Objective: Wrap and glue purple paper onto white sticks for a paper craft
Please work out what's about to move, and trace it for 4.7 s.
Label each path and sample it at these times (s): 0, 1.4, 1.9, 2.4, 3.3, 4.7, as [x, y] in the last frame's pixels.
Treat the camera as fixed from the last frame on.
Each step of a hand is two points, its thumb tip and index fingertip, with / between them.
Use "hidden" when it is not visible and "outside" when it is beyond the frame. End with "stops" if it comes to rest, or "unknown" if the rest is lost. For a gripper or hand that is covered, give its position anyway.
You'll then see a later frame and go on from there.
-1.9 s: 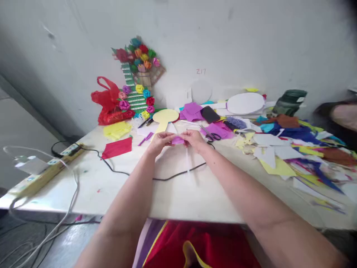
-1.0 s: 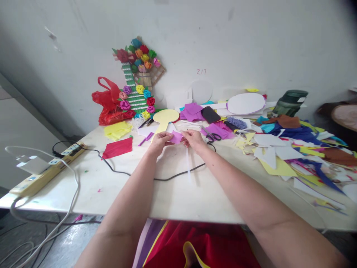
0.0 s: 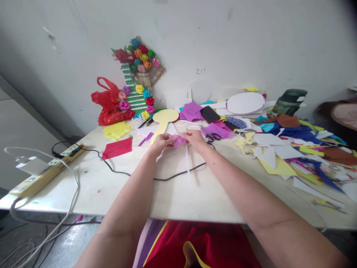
right hand: [179, 133]/[181, 138] [178, 137]/[178, 136] [180, 139]/[177, 129] [179, 137]/[178, 137] stops

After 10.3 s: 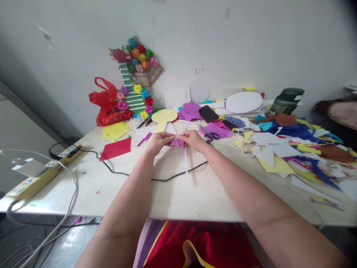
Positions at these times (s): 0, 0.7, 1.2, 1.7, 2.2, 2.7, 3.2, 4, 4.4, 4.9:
right hand: [177, 138]/[178, 140] [177, 138]/[179, 140] [177, 136]/[180, 137] [177, 137]/[180, 138] [178, 138]/[180, 137] [180, 138]/[181, 137] [180, 138]/[181, 136] [178, 135]/[181, 134] [179, 136]/[180, 135] [183, 127]/[180, 133]

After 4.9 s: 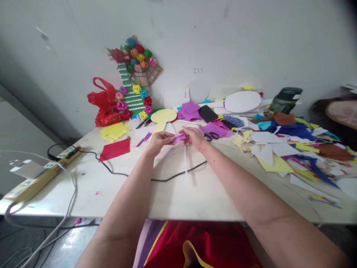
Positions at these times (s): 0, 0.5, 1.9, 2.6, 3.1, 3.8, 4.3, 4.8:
right hand: [182, 127]/[180, 133] [177, 136]/[180, 140] [177, 137]/[179, 140] [177, 136]/[180, 139] [177, 134]/[179, 138] [177, 137]/[179, 140] [176, 139]/[179, 141] [176, 139]/[181, 142]

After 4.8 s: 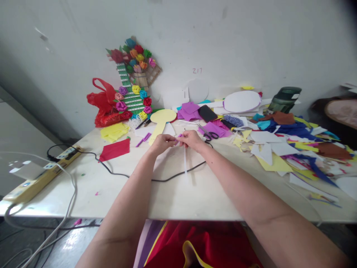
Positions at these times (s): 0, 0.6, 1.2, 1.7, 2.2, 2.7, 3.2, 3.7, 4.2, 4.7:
purple paper piece rolled on a white stick: [178, 139] [177, 139] [177, 138] [178, 140] [178, 142] [178, 140] [178, 140] [172, 136] [169, 135] [167, 134]
white hot glue gun: [185, 147] [185, 147] [185, 147] [185, 147] [185, 147] [185, 147] [185, 147] [185, 147] [186, 138] hidden
left hand: [176, 143]/[176, 142] [177, 143]/[176, 142] [178, 143]/[176, 143] [179, 144]/[177, 143] [178, 146]/[177, 146] [178, 145]/[176, 145] [178, 144]/[176, 145] [172, 137]/[171, 139] [170, 135]/[169, 138] [168, 134]/[168, 136]
right hand: [175, 139]/[181, 142] [175, 140]/[181, 142] [176, 138]/[180, 141] [176, 136]/[182, 141] [176, 140]/[181, 143] [178, 132]/[181, 140] [179, 133]/[182, 138] [191, 138]/[192, 133] [192, 142]/[192, 137] unknown

